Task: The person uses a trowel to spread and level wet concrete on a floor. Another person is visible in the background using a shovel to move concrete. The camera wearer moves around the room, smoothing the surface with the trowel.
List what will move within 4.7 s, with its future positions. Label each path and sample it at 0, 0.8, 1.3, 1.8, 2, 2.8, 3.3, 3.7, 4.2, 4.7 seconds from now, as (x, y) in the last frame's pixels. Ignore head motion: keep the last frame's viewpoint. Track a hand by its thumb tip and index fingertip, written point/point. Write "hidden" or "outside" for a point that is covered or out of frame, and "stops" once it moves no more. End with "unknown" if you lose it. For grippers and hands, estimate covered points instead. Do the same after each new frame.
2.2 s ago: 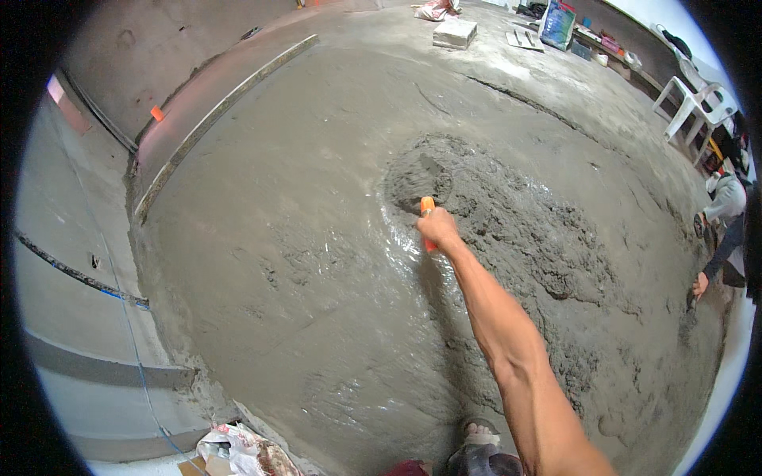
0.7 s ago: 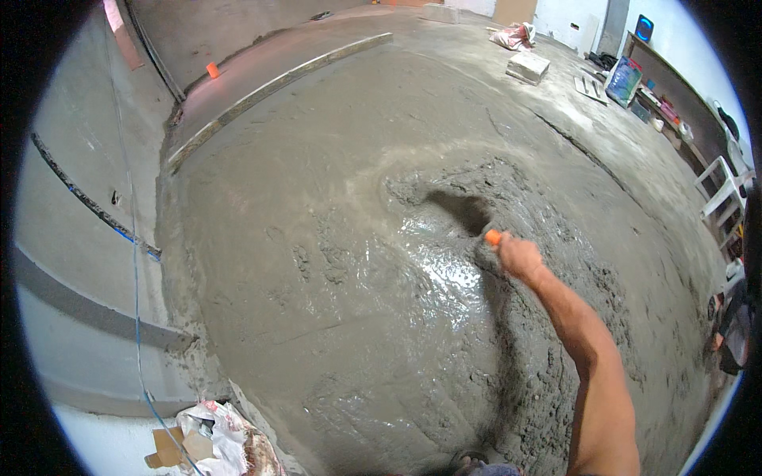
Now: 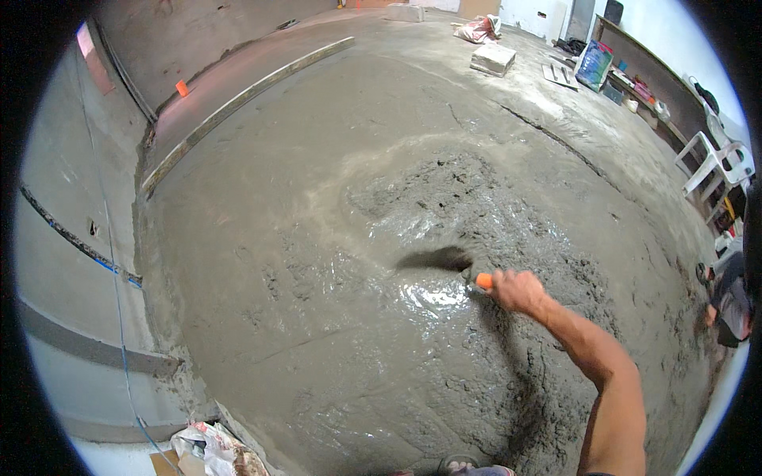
orange-handled trowel: (482, 281) (441, 236) (455, 251) (479, 220) (395, 267) (488, 267) (526, 193) (517, 238) (557, 313) (580, 443)
right hand: (498, 287)/(505, 280) (451, 245)/(460, 241) (463, 263)/(477, 256) (477, 233)/(490, 237) (404, 279)/(419, 273) (502, 278)/(510, 270) (529, 205)/(536, 205) (531, 251)/(536, 242) (566, 332)/(577, 325) (563, 454)/(572, 454)

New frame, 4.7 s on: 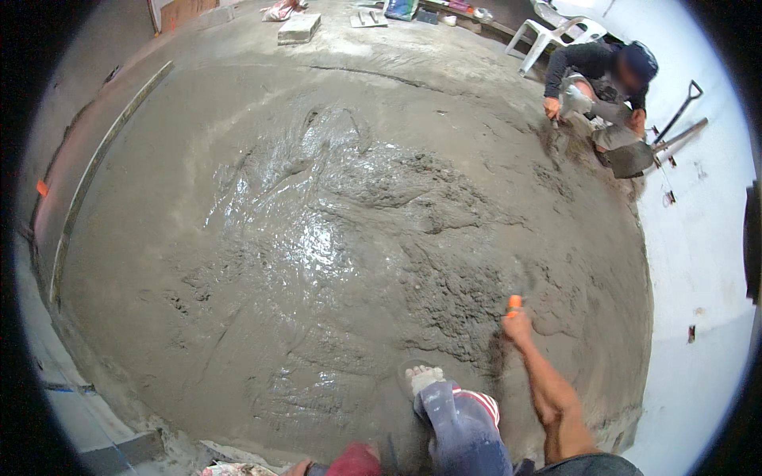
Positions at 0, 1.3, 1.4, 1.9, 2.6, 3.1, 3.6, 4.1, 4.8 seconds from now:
orange-handled trowel: (514, 301) (472, 324) (473, 324) (513, 362) (555, 381) (589, 407) (579, 385) (538, 388) (498, 352)
left hand: outside/(303, 463) outside outside outside outside/(387, 475) (346, 457)/(329, 437) (360, 454)/(341, 431) (371, 457)/(344, 433) (439, 473)/(425, 446)
right hand: (505, 318)/(515, 314) (481, 344)/(485, 333) (483, 344)/(487, 334) (513, 380)/(520, 372) (547, 398)/(555, 395) (574, 410)/(575, 412) (559, 395)/(564, 392) (523, 402)/(533, 398) (488, 375)/(492, 369)

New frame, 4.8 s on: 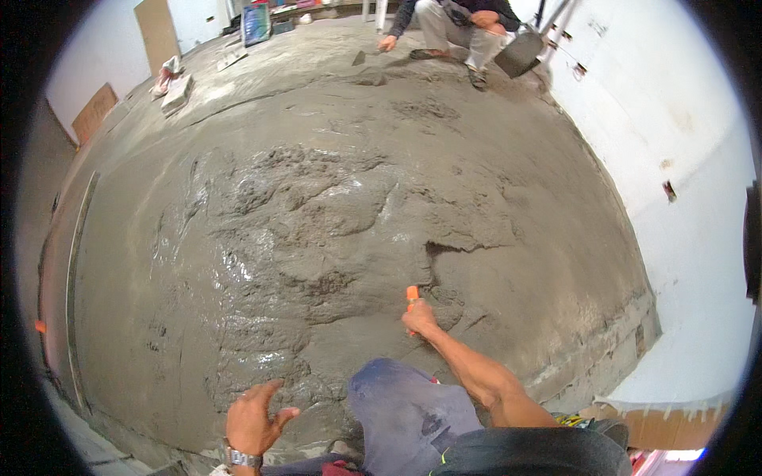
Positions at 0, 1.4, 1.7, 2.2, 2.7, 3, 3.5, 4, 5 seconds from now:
orange-handled trowel: (412, 292) (355, 276) (337, 295) (458, 295) (323, 318) (447, 296) (440, 336) (338, 350) (435, 366)
left hand: (301, 413)/(280, 386) (301, 420)/(281, 393) (285, 411)/(265, 387) (282, 411)/(261, 385) (279, 416)/(259, 390) (271, 421)/(249, 393) (278, 425)/(257, 395) stops
right hand: (409, 318)/(416, 311) (362, 297)/(364, 291) (364, 311)/(363, 297) (474, 311)/(477, 310) (344, 338)/(346, 326) (450, 324)/(453, 315) (438, 358)/(440, 354) (362, 367)/(363, 354) (444, 384)/(448, 371)

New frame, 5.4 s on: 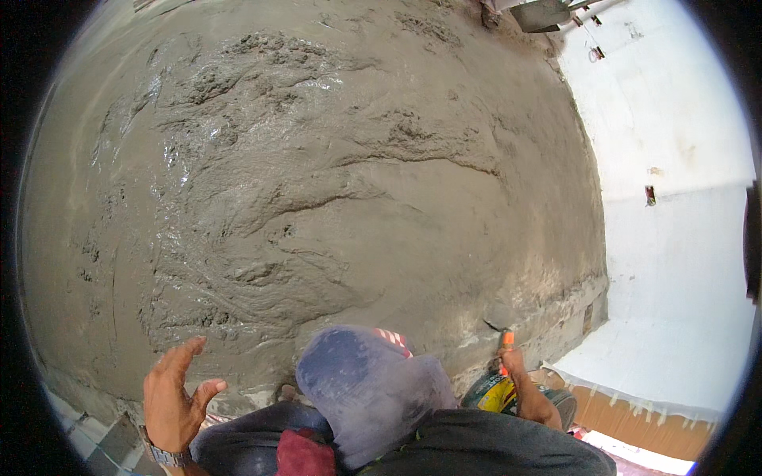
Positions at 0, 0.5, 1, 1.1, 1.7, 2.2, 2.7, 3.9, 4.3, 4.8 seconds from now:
orange-handled trowel: (507, 337) (386, 295) (274, 297) (279, 295) (439, 337) (473, 328) (474, 249) (385, 166) (315, 193) (352, 218)
left hand: (223, 388)/(197, 344) (232, 388)/(203, 344) (230, 383)/(202, 344) (230, 383)/(203, 344) (240, 386)/(213, 343) (255, 388)/(231, 344) (237, 370)/(216, 331) (184, 419)/(166, 398) (190, 412)/(166, 387) (184, 423)/(157, 395)
right hand: (495, 349)/(497, 350) (393, 319)/(399, 319) (302, 307)/(299, 292) (310, 307)/(307, 293) (432, 358)/(443, 352) (451, 339)/(461, 338) (450, 267)/(464, 264) (378, 195)/(389, 180) (341, 215)/(341, 202) (353, 245)/(356, 238)

